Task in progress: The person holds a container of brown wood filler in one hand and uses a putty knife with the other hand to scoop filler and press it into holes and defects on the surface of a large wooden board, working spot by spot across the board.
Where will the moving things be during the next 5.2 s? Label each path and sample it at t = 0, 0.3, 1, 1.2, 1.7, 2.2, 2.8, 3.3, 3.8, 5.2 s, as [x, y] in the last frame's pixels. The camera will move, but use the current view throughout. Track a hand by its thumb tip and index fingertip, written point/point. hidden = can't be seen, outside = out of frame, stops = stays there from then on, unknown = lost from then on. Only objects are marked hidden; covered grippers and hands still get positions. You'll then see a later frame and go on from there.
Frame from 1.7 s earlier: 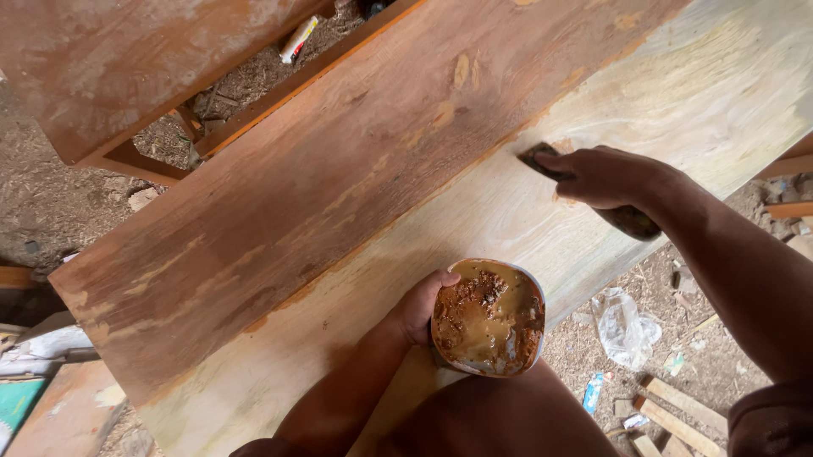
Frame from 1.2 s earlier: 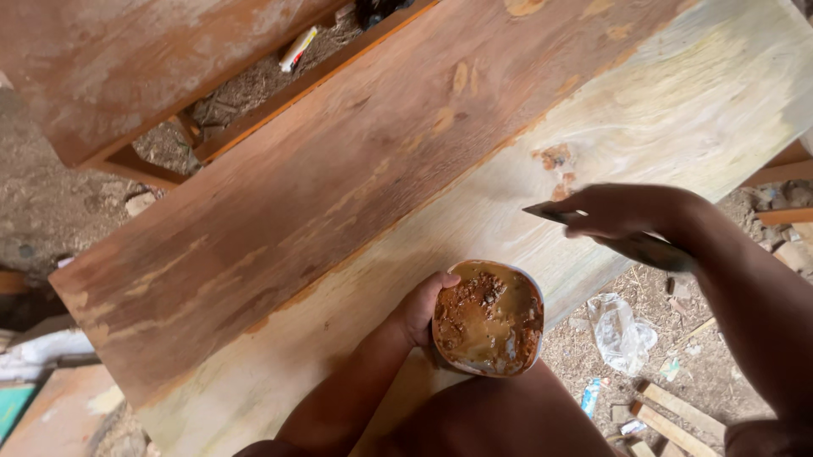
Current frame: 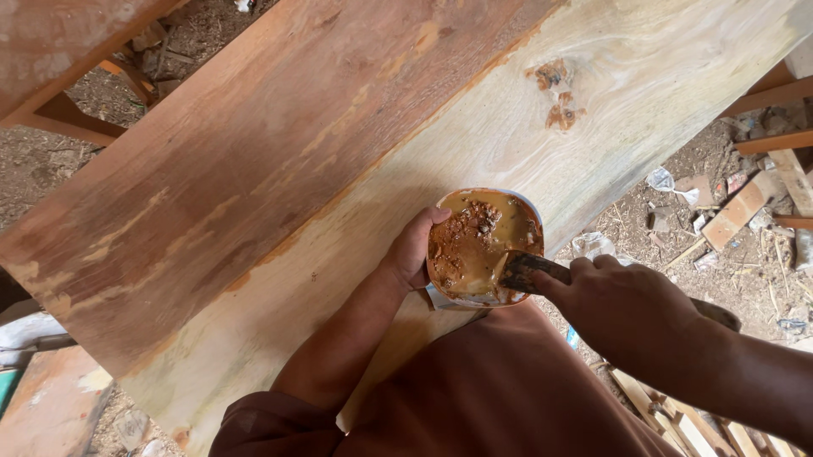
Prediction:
putty knife: [597, 289] [593, 289] [597, 290] [592, 289] [613, 287] [596, 282] [592, 125] [593, 122] [604, 153] [621, 118]
right hand: [588, 305]/[540, 272] [559, 297]/[543, 274] [554, 298]/[534, 269] [553, 298]/[533, 271] [578, 265]/[542, 254] [593, 254]/[547, 258] [563, 99]/[557, 67] [555, 94]/[556, 73] [548, 145]/[534, 127] [568, 94]/[562, 83]

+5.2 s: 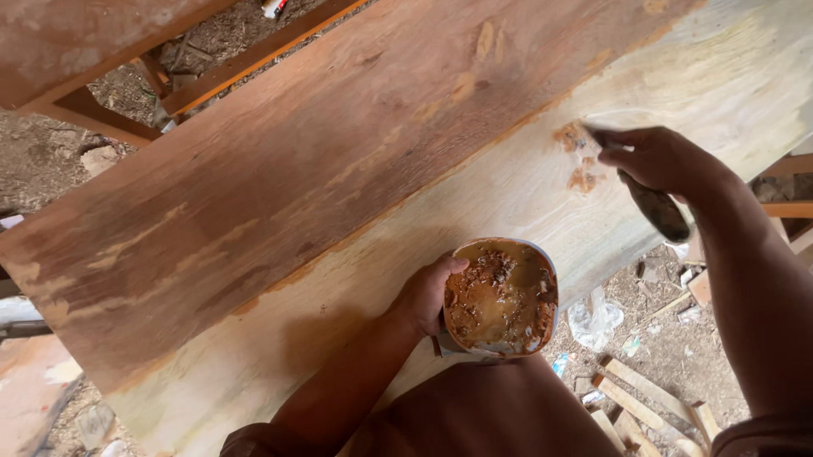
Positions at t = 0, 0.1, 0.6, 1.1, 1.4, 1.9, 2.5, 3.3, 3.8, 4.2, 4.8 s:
container of brown wood filler: [499, 297] [499, 297] [497, 298] [497, 295] [498, 295] [487, 280] [435, 257] [422, 243] [446, 240] [461, 245] [468, 247]
putty knife: [635, 182] [611, 181] [613, 158] [631, 144] [612, 177] [668, 241] [653, 295] [561, 185] [584, 190] [582, 233] [597, 222]
left hand: [466, 253]/[492, 252] [468, 253]/[495, 254] [466, 253]/[494, 254] [466, 252]/[492, 254] [468, 252]/[496, 254] [451, 239]/[485, 242] [393, 219]/[428, 216] [373, 222]/[407, 206] [395, 214]/[430, 207] [412, 216]/[446, 210] [422, 217]/[453, 210]
right hand: [586, 151]/[581, 138] [577, 154]/[575, 135] [577, 127]/[576, 112] [581, 114]/[578, 109] [560, 162]/[555, 151] [634, 204]/[588, 202] [675, 266]/[639, 274] [551, 179]/[546, 146] [565, 161]/[561, 147] [544, 210]/[534, 194] [556, 206]/[551, 182]

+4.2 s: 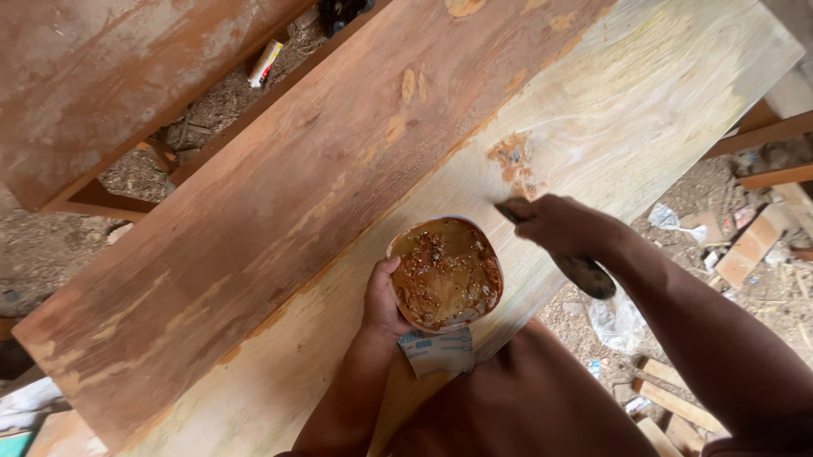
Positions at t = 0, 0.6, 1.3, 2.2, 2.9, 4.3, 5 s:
putty knife: [556, 246] [570, 234] [581, 233] [560, 240] [575, 243] [670, 177] [664, 201]
left hand: [394, 255]/[426, 244] [402, 255]/[431, 243] [402, 254]/[432, 241] [405, 256]/[434, 243] [405, 258]/[433, 242] [389, 245]/[417, 235] [398, 238]/[425, 228]
right hand: [515, 230]/[506, 216] [528, 224]/[522, 202] [538, 215]/[525, 174] [528, 225]/[524, 201] [529, 219]/[520, 187] [645, 155]/[634, 128] [625, 177]/[627, 180]

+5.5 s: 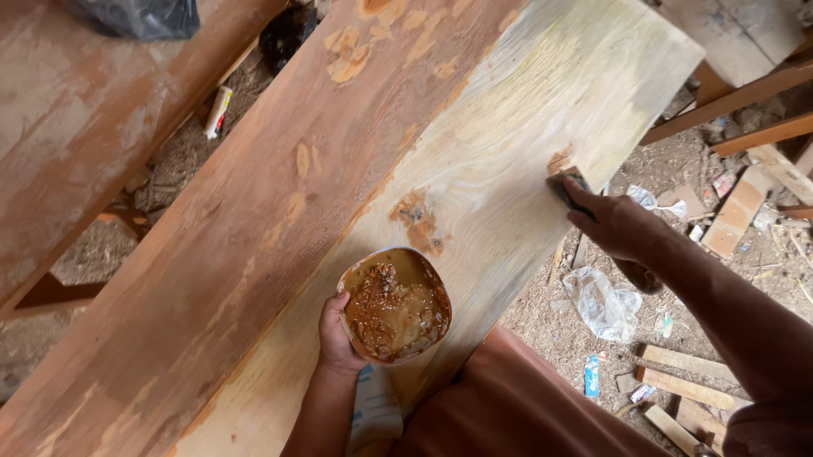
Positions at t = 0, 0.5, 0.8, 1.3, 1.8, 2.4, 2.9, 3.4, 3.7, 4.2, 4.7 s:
container of brown wood filler: [394, 306] [400, 303] [398, 304] [416, 292] [427, 283] [430, 284] [429, 285] [416, 292] [418, 294] [387, 301] [383, 302]
putty knife: [603, 230] [599, 227] [619, 215] [573, 316] [503, 345] [513, 347] [513, 346] [532, 337] [538, 326] [614, 241] [614, 244]
left hand: [343, 292]/[373, 276] [348, 290]/[376, 275] [348, 292]/[377, 277] [363, 283]/[393, 268] [376, 273]/[403, 260] [378, 276]/[403, 263] [377, 277]/[401, 264] [365, 280]/[396, 261] [362, 285]/[394, 268] [334, 294]/[364, 273] [331, 295]/[361, 273]
right hand: [567, 216]/[565, 179] [556, 208]/[559, 201] [575, 201]/[566, 181] [528, 311]/[501, 283] [464, 344]/[437, 317] [470, 342]/[445, 324] [468, 338]/[448, 324] [486, 330]/[459, 318] [516, 305]/[493, 313] [609, 213]/[585, 224] [586, 218]/[586, 194]

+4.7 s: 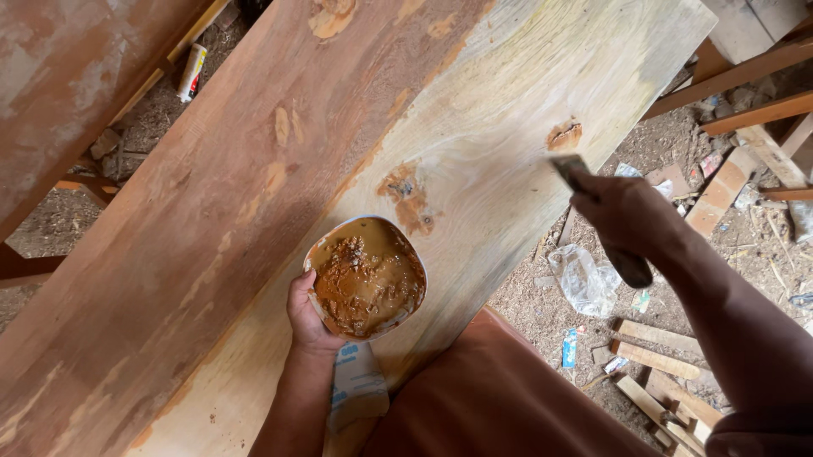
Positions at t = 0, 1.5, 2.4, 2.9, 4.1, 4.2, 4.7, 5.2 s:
container of brown wood filler: [365, 278] [370, 285] [365, 280] [365, 281] [372, 296] [384, 296] [450, 267] [459, 261]
putty knife: [602, 221] [594, 201] [631, 169] [626, 184] [696, 74] [695, 54] [654, 57] [661, 40]
left hand: [310, 270]/[343, 248] [314, 276]/[343, 256] [312, 274]/[339, 254] [312, 273]/[339, 253] [312, 294]/[338, 267] [328, 297]/[351, 268] [399, 280]/[411, 250] [409, 270]/[421, 240]
right hand: [576, 194]/[576, 169] [564, 180]/[558, 169] [595, 149]/[585, 127] [590, 162]/[582, 145] [687, 46]/[656, 42] [697, 24]/[667, 23] [629, 56]/[612, 39] [615, 43]/[596, 30]

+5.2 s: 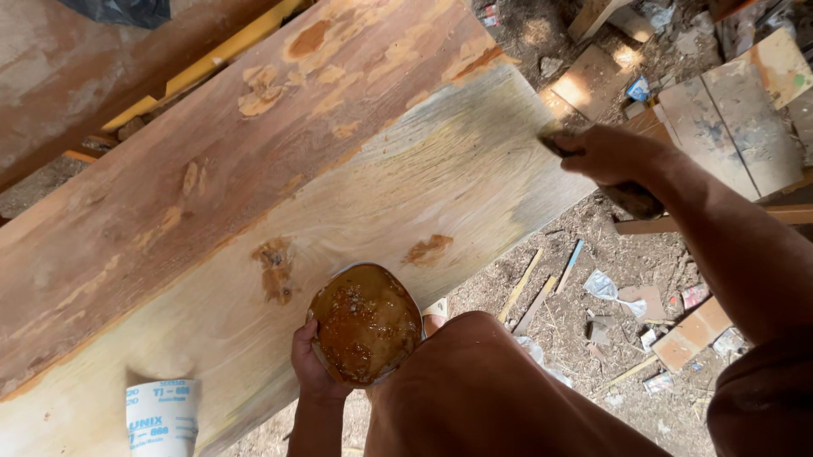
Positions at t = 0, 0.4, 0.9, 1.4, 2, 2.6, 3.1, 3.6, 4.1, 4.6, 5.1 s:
container of brown wood filler: [365, 325] [369, 316] [388, 320] [396, 300] [396, 291] [408, 296] stops
putty knife: [602, 175] [615, 141] [619, 144] [558, 128] [570, 152] [600, 119] [603, 132] [573, 152] [573, 125] [588, 87] [601, 106]
left hand: [312, 321]/[338, 295] [314, 314]/[332, 285] [343, 338]/[351, 299] [350, 317]/[355, 280] [348, 304]/[357, 269] [359, 309]/[367, 277] [358, 306]/[369, 274] [363, 301]/[371, 267] [361, 300]/[371, 268] [358, 305]/[365, 269] [361, 311]/[367, 275]
right hand: [558, 167]/[551, 150] [612, 144]/[591, 122] [605, 153]/[577, 152] [546, 131]/[522, 106] [541, 142]/[533, 121] [572, 105]/[551, 80] [568, 130]/[540, 105] [543, 148]/[534, 131] [537, 121]/[528, 112] [575, 87]/[557, 88] [589, 121]/[569, 119]

